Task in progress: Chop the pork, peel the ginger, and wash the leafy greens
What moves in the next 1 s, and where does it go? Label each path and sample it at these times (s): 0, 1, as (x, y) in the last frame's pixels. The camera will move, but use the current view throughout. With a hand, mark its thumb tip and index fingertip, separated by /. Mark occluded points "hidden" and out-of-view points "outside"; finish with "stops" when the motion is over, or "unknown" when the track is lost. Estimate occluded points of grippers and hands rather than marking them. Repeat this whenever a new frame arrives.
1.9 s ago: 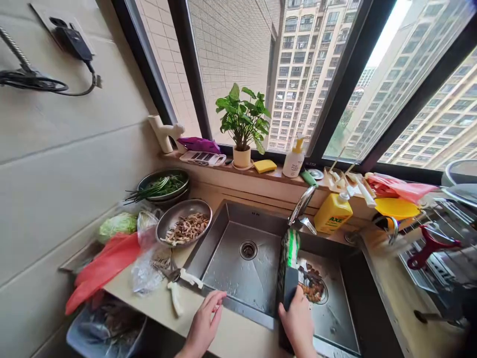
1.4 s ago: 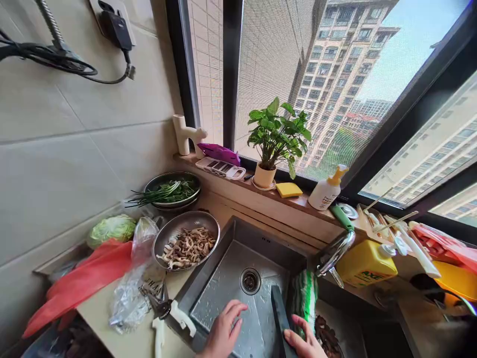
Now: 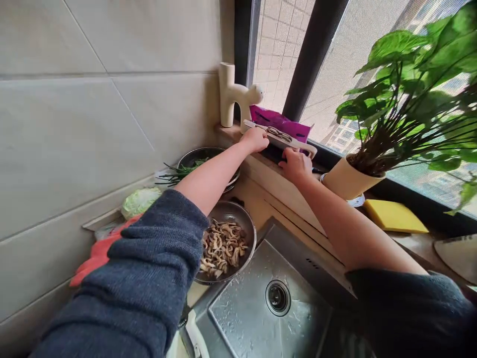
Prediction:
dark sharpening stone: (277, 153) (325, 186)
white vegetable slicer: (279, 137) (336, 170)
left hand: (264, 141)/(266, 144) outside
right hand: (280, 160)/(284, 158) outside

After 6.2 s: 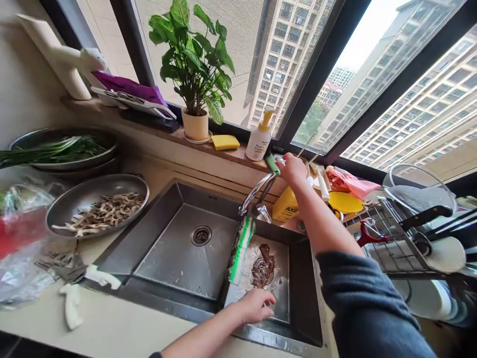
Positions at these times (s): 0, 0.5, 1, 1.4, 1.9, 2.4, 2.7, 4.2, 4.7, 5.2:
green scrub brush: (273, 164) (291, 157) (301, 300) (289, 284) (262, 256) (260, 242) (272, 260) (278, 260) (270, 257) (273, 250)
knobby ginger root: (261, 271) (261, 271) (269, 263) (265, 254) (253, 263) (254, 255) (254, 248) hidden (262, 262) (263, 261)
left hand: (272, 314)/(276, 305) (249, 311)/(255, 305) (269, 273)/(261, 262) (270, 271)/(271, 254) (252, 261)/(254, 259) (255, 263)/(252, 260) (260, 251)/(254, 242) unknown
right hand: (278, 163)/(283, 159) (295, 166)/(300, 163) (308, 307)/(302, 302) (291, 293)/(291, 284) (267, 270)/(265, 261) (267, 251)/(266, 244) (275, 269)/(272, 262) (280, 273)/(279, 261) (275, 270)/(274, 261) (277, 264)/(276, 253)

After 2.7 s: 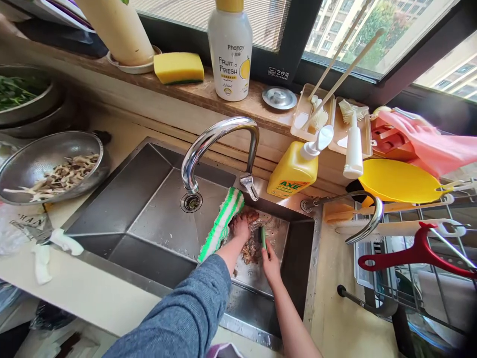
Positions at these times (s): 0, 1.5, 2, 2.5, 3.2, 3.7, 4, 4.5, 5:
green scrub brush: (263, 239) (264, 245) (259, 237) (259, 234) (251, 247) (255, 249) (275, 234) (253, 250) (280, 249)
knobby ginger root: (246, 223) hidden (246, 244) (246, 243) (247, 242) (245, 232) (250, 238) (250, 235) (255, 245)
right hand: (264, 250)/(264, 241) (263, 261)/(266, 246) (262, 253)/(264, 242) (260, 252)/(263, 237) (255, 269)/(257, 252) (256, 273)/(259, 253) (273, 251)/(278, 239) (256, 278)/(258, 258) (273, 257)/(278, 248)

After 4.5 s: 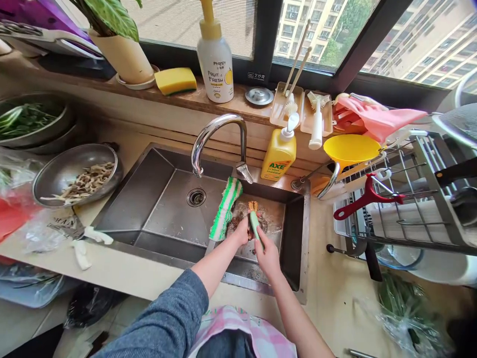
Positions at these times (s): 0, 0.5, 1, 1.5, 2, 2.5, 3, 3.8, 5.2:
green scrub brush: (254, 224) (278, 225) (263, 221) (256, 220) (263, 211) (258, 209) (274, 205) (245, 190) (241, 170)
knobby ginger root: (251, 214) (256, 220) (250, 215) (251, 208) (254, 215) (251, 223) (255, 221) (199, 199) (212, 176)
left hand: (249, 208)/(259, 213) (258, 218)/(254, 218) (255, 214)/(252, 215) (252, 208)/(256, 209) (255, 213)/(258, 210) (255, 215)/(258, 214) (253, 215)/(257, 213) (195, 199)/(202, 189) (209, 172)/(216, 170)
right hand: (259, 243)/(259, 230) (273, 231)/(277, 224) (261, 241)/(263, 229) (260, 232)/(261, 219) (260, 230)/(263, 218) (257, 229)/(260, 216) (269, 220)/(274, 209) (240, 208)/(246, 201) (248, 180)/(246, 162)

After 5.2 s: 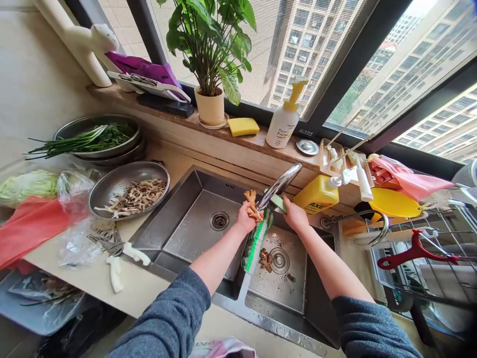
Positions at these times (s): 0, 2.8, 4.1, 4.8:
green scrub brush: (278, 203) (252, 205) (249, 217) (257, 203)
knobby ginger root: (253, 206) (245, 210) (238, 205) (242, 214)
left hand: (252, 201)/(257, 200) (245, 196)/(249, 202) (239, 216)/(236, 208) (245, 219)/(242, 214)
right hand: (285, 213)/(283, 196) (252, 220)/(256, 209) (251, 229)/(255, 215) (256, 218)/(261, 206)

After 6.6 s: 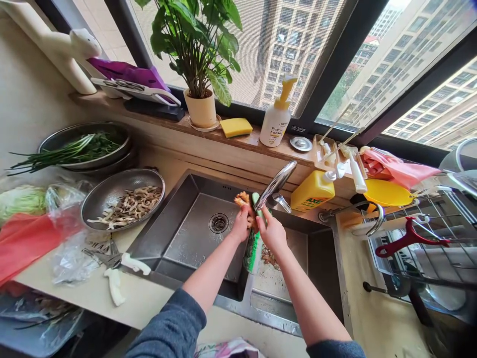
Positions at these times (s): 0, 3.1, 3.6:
green scrub brush: (258, 206) hidden (282, 243)
knobby ginger root: (244, 207) hidden (239, 251)
knobby ginger root: (269, 258) (269, 258) (247, 219)
left hand: (248, 203)/(253, 203) (259, 241)/(257, 236) (257, 216)/(256, 217)

